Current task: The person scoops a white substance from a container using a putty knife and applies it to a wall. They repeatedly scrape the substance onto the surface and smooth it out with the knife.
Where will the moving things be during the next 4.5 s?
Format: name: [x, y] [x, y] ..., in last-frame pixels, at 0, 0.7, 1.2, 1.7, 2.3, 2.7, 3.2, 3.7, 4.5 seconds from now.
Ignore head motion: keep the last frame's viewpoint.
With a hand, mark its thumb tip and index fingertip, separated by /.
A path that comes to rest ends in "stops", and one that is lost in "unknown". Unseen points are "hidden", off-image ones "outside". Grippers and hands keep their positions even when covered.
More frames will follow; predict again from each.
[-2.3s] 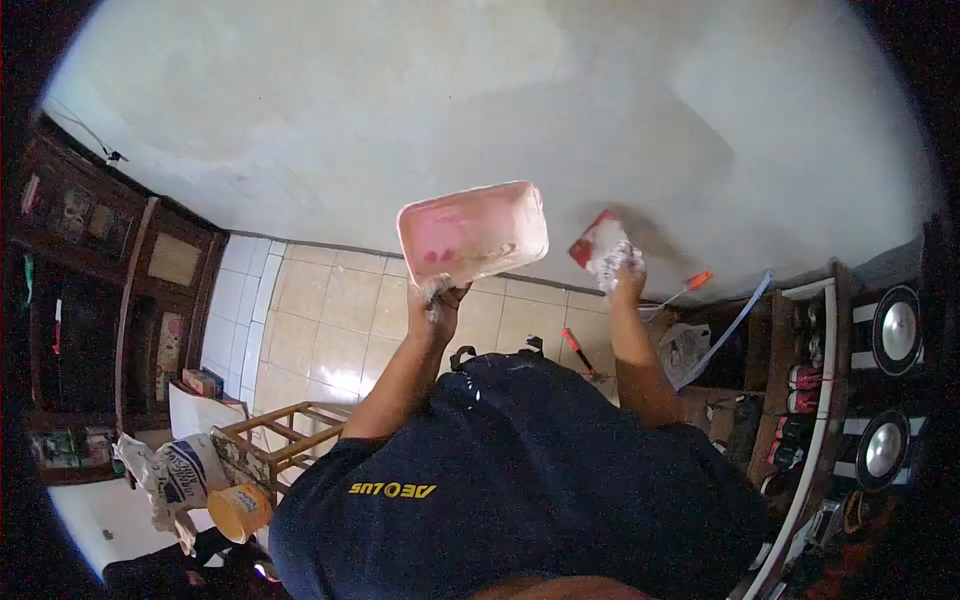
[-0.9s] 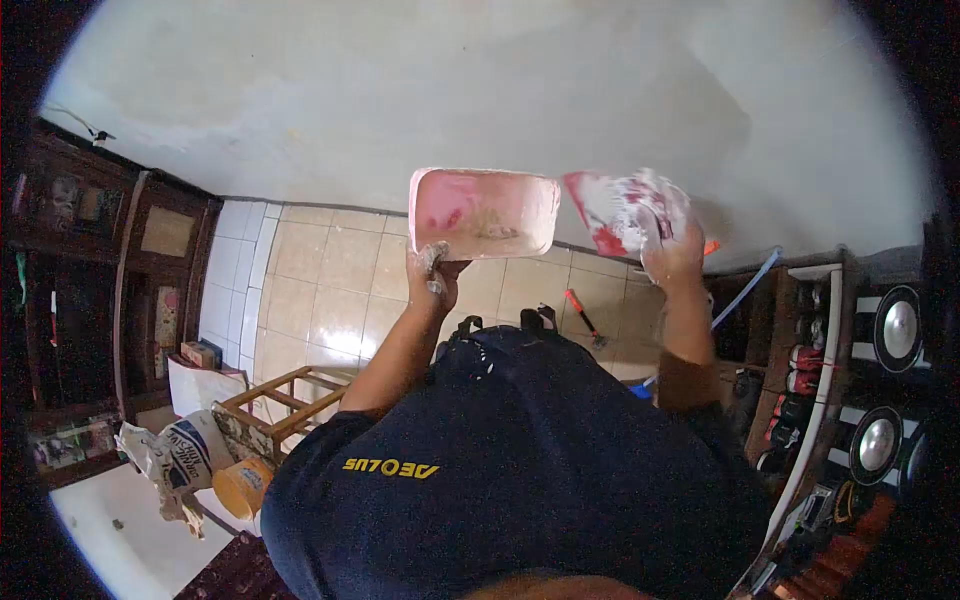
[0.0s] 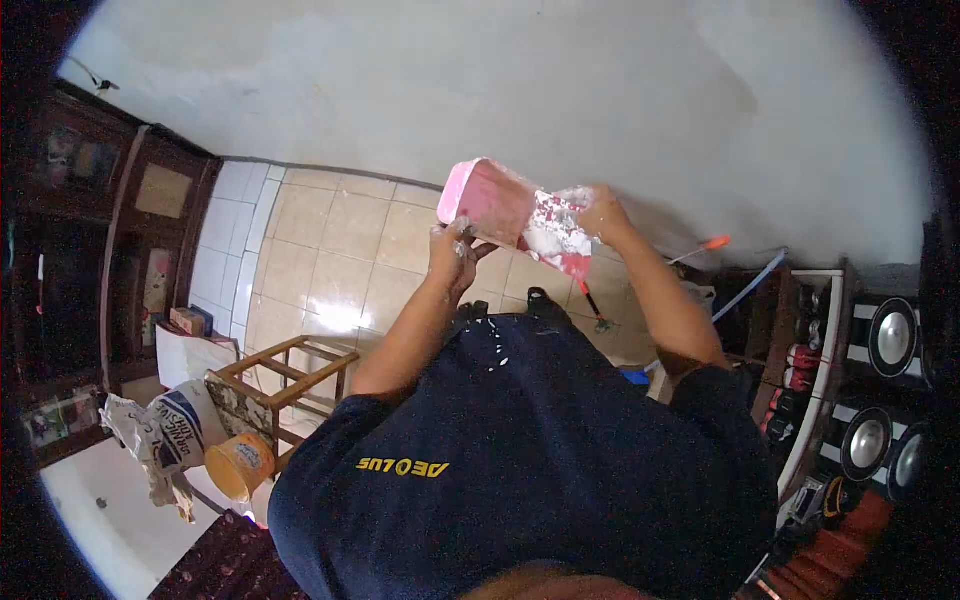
pink plastic container: [490, 204] [509, 196] [522, 181] [566, 147] [566, 165] [558, 170] [564, 172] [542, 166] [642, 172]
red putty knife: [558, 231] [566, 229] [603, 196] [686, 167] [653, 178] [634, 178] [615, 189] [621, 162] hidden
left hand: [467, 220]/[468, 210] [480, 209]/[488, 202] [467, 192]/[483, 188] [513, 157]/[529, 154] [529, 176]/[541, 166] [524, 183]/[535, 177] [525, 183]/[539, 180] [508, 177]/[520, 180] [602, 182]/[609, 176]
right hand: [568, 213]/[561, 200] [571, 210]/[568, 199] [634, 199]/[617, 179] [691, 211]/[655, 192] [678, 202]/[664, 177] [641, 200]/[632, 184] [646, 215]/[629, 192] [664, 190]/[655, 175] unknown

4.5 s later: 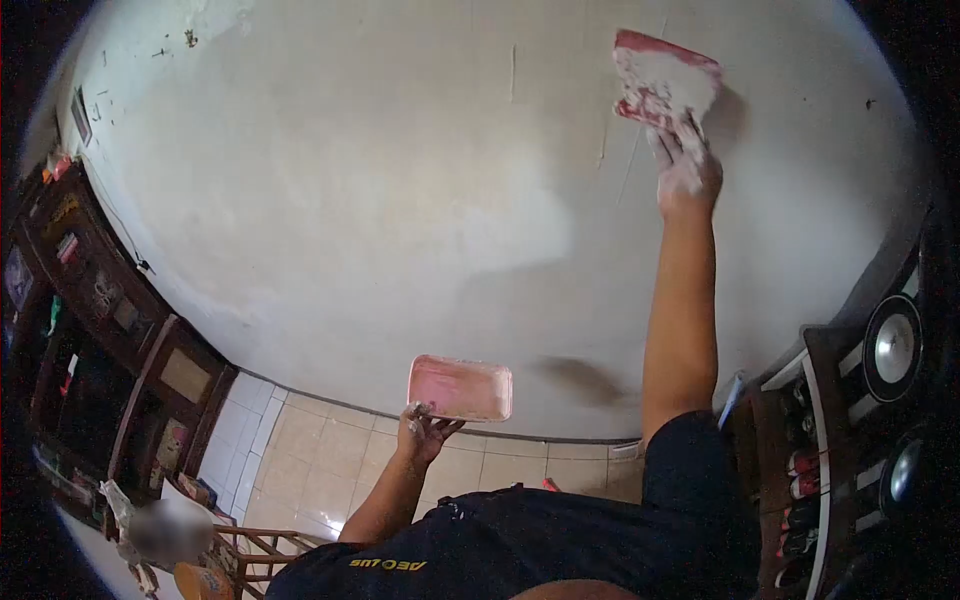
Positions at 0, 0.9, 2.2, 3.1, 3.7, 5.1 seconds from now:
pink plastic container: [461, 388] [466, 446] [458, 473] [452, 469] stops
red putty knife: [663, 81] [588, 259] [563, 213] [507, 301] [516, 228] [505, 316]
left hand: [423, 402]/[438, 396] [431, 461]/[443, 449] [425, 488]/[435, 480] [420, 485]/[432, 477] [416, 487]/[425, 485] [417, 483]/[429, 476]
right hand: [689, 128]/[682, 115] [613, 277]/[608, 270] [587, 265]/[587, 258] [524, 313]/[529, 304] [552, 242]/[542, 238] [526, 312]/[530, 310]

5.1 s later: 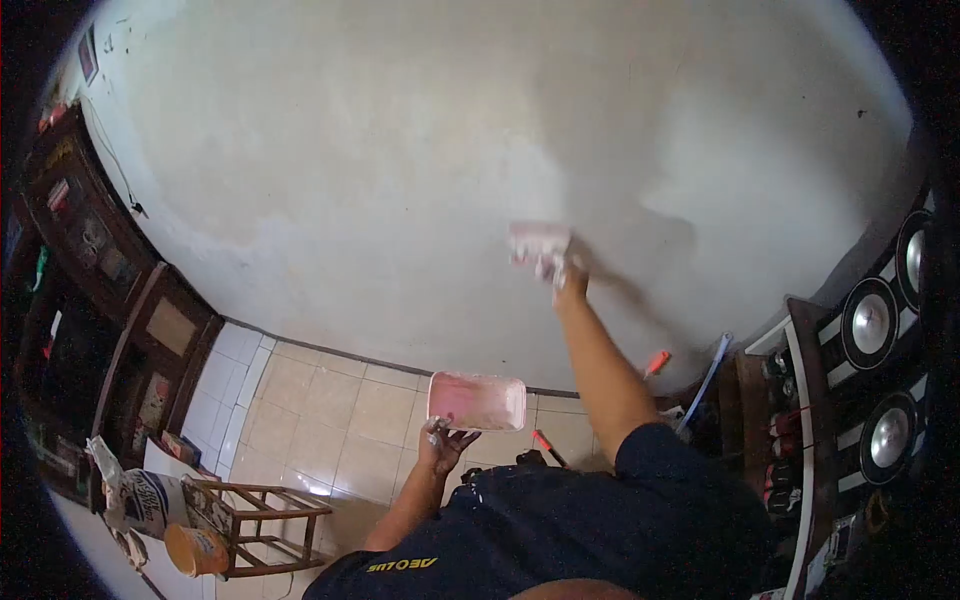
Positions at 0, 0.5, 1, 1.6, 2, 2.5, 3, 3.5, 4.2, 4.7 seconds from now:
red putty knife: [538, 246] [618, 80] [584, 69] [571, 126] [570, 77] [549, 24] [525, 260] [554, 36] [602, 36] [590, 116]
right hand: [560, 243]/[562, 243] [628, 133]/[626, 129] [619, 95]/[613, 96] [596, 153]/[591, 150] [576, 110]/[586, 122] [585, 57]/[589, 60] [549, 252]/[560, 241] [586, 64]/[595, 61] [631, 62]/[628, 65] [625, 135]/[632, 126]

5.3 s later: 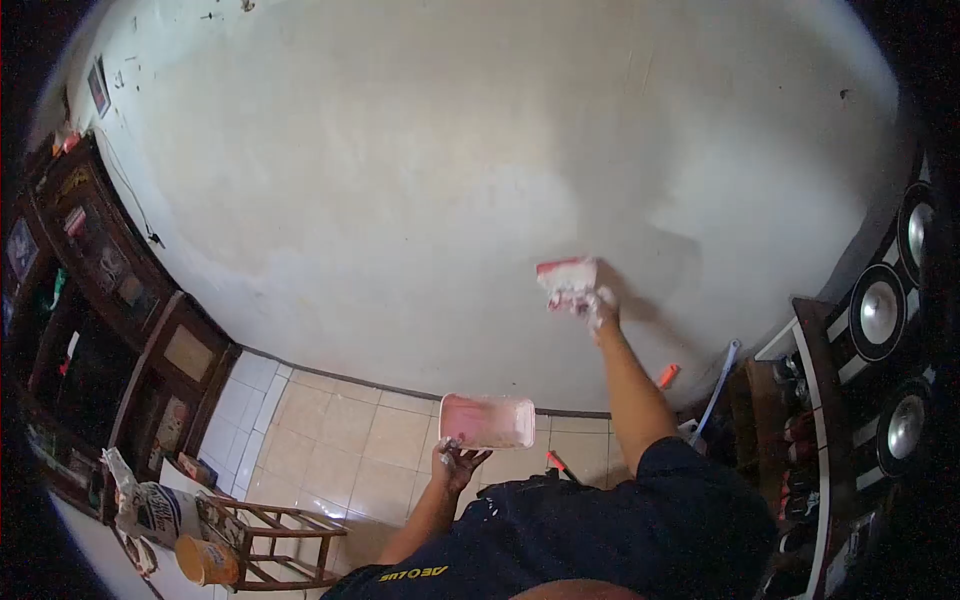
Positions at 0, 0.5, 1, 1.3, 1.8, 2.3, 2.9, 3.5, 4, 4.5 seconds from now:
red putty knife: [569, 283] [608, 147] [586, 60] [565, 188] [671, 66] [584, 323] [569, 293] [676, 160] [664, 90] [601, 323]
left hand: [453, 438]/[463, 430] [452, 437]/[464, 431] [455, 435]/[471, 428] [453, 437]/[465, 434] [454, 432]/[468, 424] [457, 435]/[470, 428] [458, 438]/[471, 427] [458, 438]/[474, 430] [466, 432]/[481, 423] [454, 440]/[468, 431]
right hand: [583, 294]/[589, 284] [627, 175]/[638, 177] [603, 104]/[616, 88] [593, 208]/[608, 202] [708, 95]/[703, 91] [601, 326]/[603, 325] [589, 308]/[596, 297] [704, 186]/[699, 184] [704, 146]/[695, 132] [627, 328]/[623, 322]

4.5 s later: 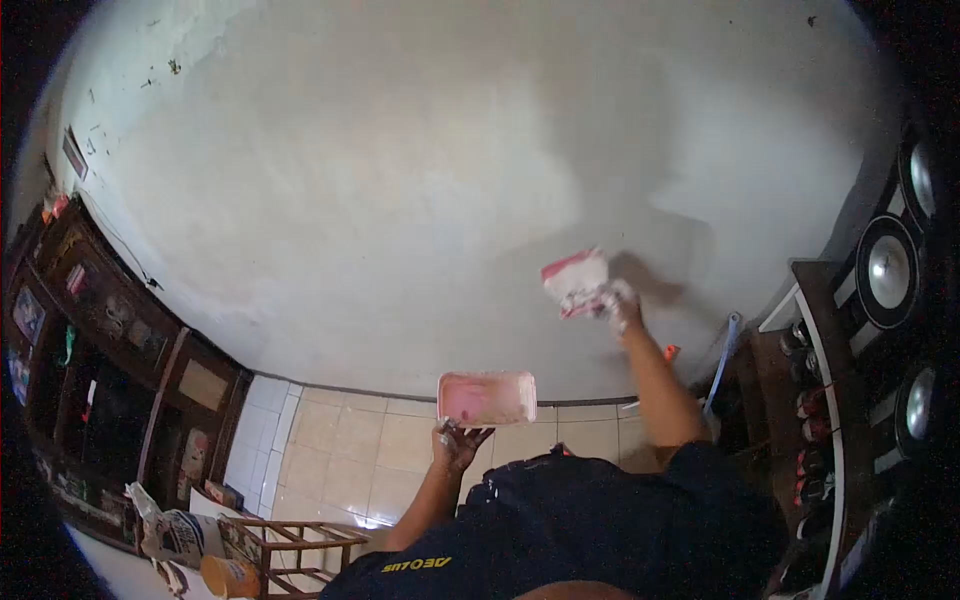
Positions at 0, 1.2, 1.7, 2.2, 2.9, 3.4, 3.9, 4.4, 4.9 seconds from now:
pink plastic container: [486, 397] [495, 429] [491, 433] [486, 433] [490, 394] [495, 399] [508, 387] [506, 398] [490, 400]
red putty knife: [578, 282] [567, 92] [561, 192] [555, 204] [623, 175] [596, 228] [600, 72] [582, 211] [557, 51]
left hand: [452, 415]/[465, 406] [462, 451]/[471, 443] [456, 454]/[469, 443] [455, 454]/[463, 446] [455, 415]/[469, 401] [463, 420]/[474, 405] [473, 403]/[486, 391] [470, 414]/[483, 406] [458, 419]/[470, 409]
right hand: [603, 283]/[600, 279] [599, 117]/[608, 113] [587, 221]/[594, 210] [584, 216]/[581, 212] [641, 200]/[631, 195] [616, 245]/[614, 242] [625, 98]/[616, 101] [596, 216]/[604, 225] [572, 76]/[581, 87]

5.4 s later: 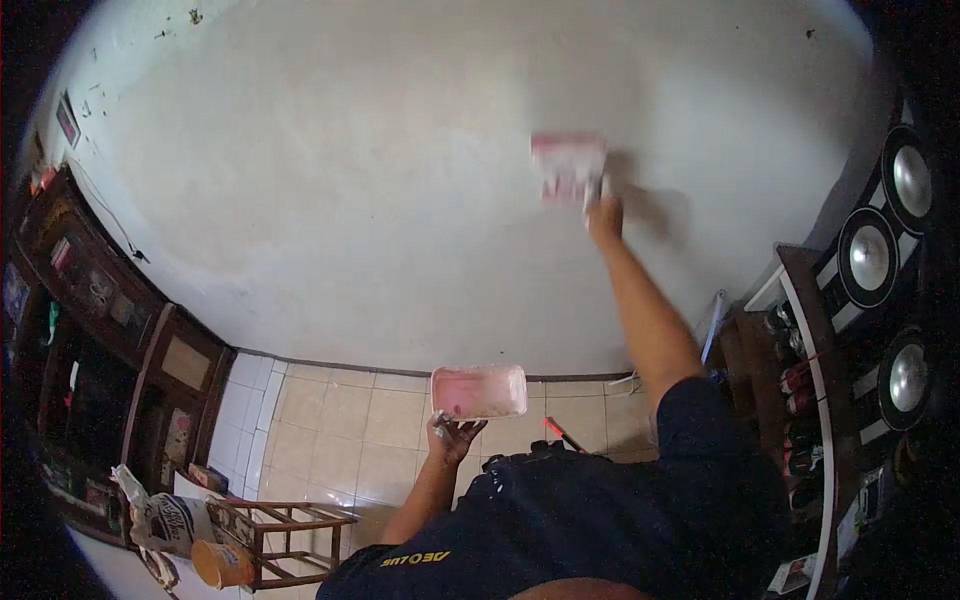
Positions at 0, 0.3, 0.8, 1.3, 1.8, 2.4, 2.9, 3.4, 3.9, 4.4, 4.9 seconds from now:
pink plastic container: [478, 391] [476, 388] [467, 389] [469, 392] [476, 390] [474, 399] [474, 400] [481, 392] [483, 388] [485, 386] [501, 373]
red putty knife: [569, 165] [566, 81] [573, 73] [572, 269] [559, 112] outside [548, 217] [566, 243] [632, 22] [580, 318] [582, 35]
left hand: [444, 408]/[457, 399] [444, 407]/[456, 397] [433, 408]/[444, 396] [439, 410]/[447, 398] [446, 409]/[454, 398] [443, 419]/[454, 410] [443, 419]/[453, 410] [449, 411]/[459, 406] [453, 409]/[462, 398] [455, 404]/[464, 394] [469, 390]/[479, 381]
right hand: [589, 177]/[595, 175] [579, 113]/[586, 124] [597, 97]/[605, 99] [588, 263]/[594, 266] [568, 143]/[584, 138] [564, 22]/[573, 29] [573, 222]/[579, 221] [584, 252]/[592, 243] [649, 68]/[656, 77] [596, 325]/[607, 319] [609, 58]/[619, 62]

